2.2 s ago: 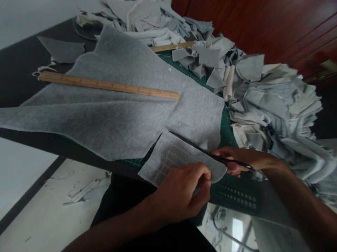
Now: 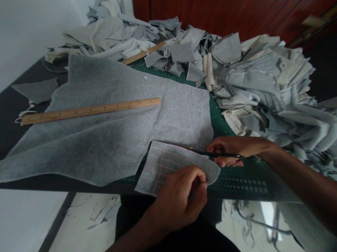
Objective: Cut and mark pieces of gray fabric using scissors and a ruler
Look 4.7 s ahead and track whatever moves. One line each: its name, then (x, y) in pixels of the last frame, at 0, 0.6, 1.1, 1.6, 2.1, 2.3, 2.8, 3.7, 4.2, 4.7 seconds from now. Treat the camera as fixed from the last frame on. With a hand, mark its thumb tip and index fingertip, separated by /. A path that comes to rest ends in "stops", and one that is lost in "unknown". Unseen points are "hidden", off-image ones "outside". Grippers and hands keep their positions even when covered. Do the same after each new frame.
black tailor scissors: (203, 153) (229, 151) (216, 149) (204, 153) (199, 154) (198, 153) (207, 142) (263, 99) (242, 97) (262, 96)
gray fabric piece with pink grid lines: (174, 165) (185, 173) (181, 175) (175, 179) (175, 181) (175, 180) (184, 174) (222, 98) (202, 94) (206, 57)
left hand: (205, 187)/(204, 190) (167, 163)/(162, 154) (155, 161)/(156, 160) (150, 165)/(153, 165) (150, 165)/(153, 165) (150, 165)/(153, 166) (162, 161)/(163, 162) (225, 76)/(219, 72) (194, 75)/(197, 74) (204, 37)/(199, 40)
right hand: (212, 169)/(221, 162) (251, 162)/(240, 164) (243, 165)/(232, 161) (232, 165)/(221, 163) (220, 166)/(216, 163) (220, 168)/(215, 162) (239, 154)/(219, 156) (249, 106)/(246, 109) (232, 111)/(242, 109) (266, 113)/(240, 115)

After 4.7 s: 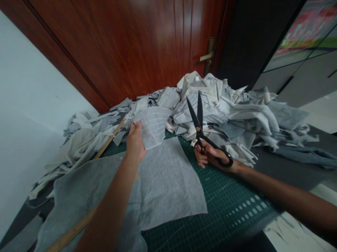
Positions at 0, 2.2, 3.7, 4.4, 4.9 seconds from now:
black tailor scissors: (201, 134) (198, 143) (203, 141) (202, 140) (194, 151)
gray fabric piece with pink grid lines: (152, 126) (169, 157) (188, 150) (168, 130) (133, 112)
left hand: (143, 120)/(142, 121) (161, 136)/(155, 146) (188, 147)/(190, 150) (163, 123)/(163, 121) (125, 107)/(122, 109)
right hand: (209, 149)/(199, 153) (192, 165)/(192, 163) (193, 161)/(195, 152) (192, 161)/(196, 157) (205, 171)/(194, 169)

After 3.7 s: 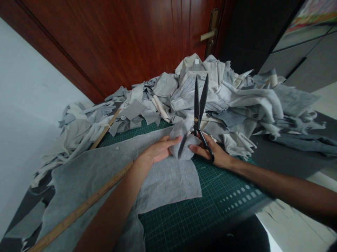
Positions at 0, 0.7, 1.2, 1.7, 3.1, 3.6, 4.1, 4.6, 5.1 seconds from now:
black tailor scissors: (198, 130) (197, 129) (188, 141) (186, 144) (184, 139) (180, 142) stops
gray fabric piece with pink grid lines: (183, 139) (161, 119) (120, 99) (122, 99) hidden hidden hidden (142, 162) (142, 162)
left hand: (182, 136)/(185, 139) (155, 111)/(155, 109) (109, 93)/(108, 96) (119, 95)/(115, 91) unknown
right hand: (187, 150)/(189, 142) (186, 150)/(191, 147) (198, 160)/(188, 158) (200, 163)/(188, 159) (194, 162)/(193, 154) (190, 159)/(192, 146) (191, 159)/(193, 146) (192, 157)/(195, 146) (194, 153)/(196, 146)

